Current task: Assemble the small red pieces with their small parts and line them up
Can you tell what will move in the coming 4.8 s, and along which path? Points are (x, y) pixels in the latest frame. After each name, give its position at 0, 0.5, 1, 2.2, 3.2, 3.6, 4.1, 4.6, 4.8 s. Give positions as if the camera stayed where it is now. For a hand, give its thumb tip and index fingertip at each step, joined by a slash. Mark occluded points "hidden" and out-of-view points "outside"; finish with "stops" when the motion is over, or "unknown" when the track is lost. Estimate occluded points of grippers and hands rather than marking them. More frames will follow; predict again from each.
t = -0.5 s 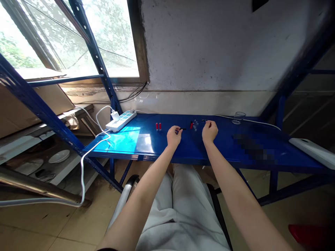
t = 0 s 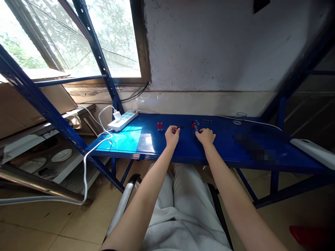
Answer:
small clear plastic cap: (197, 128) (198, 129) (198, 130) (187, 131) hidden hidden (186, 131) stops
left hand: (179, 128)/(178, 128) (180, 129)/(179, 129) (180, 130)/(179, 129) (181, 130)/(180, 129) (187, 135)/(190, 125) (186, 133)/(189, 126) (183, 130)/(183, 129) stops
right hand: (197, 132)/(199, 132) (196, 131)/(198, 132) (196, 130)/(197, 132) (191, 132)/(191, 134) (191, 131)/(192, 132) (191, 131)/(192, 132) (189, 132)/(189, 133) stops

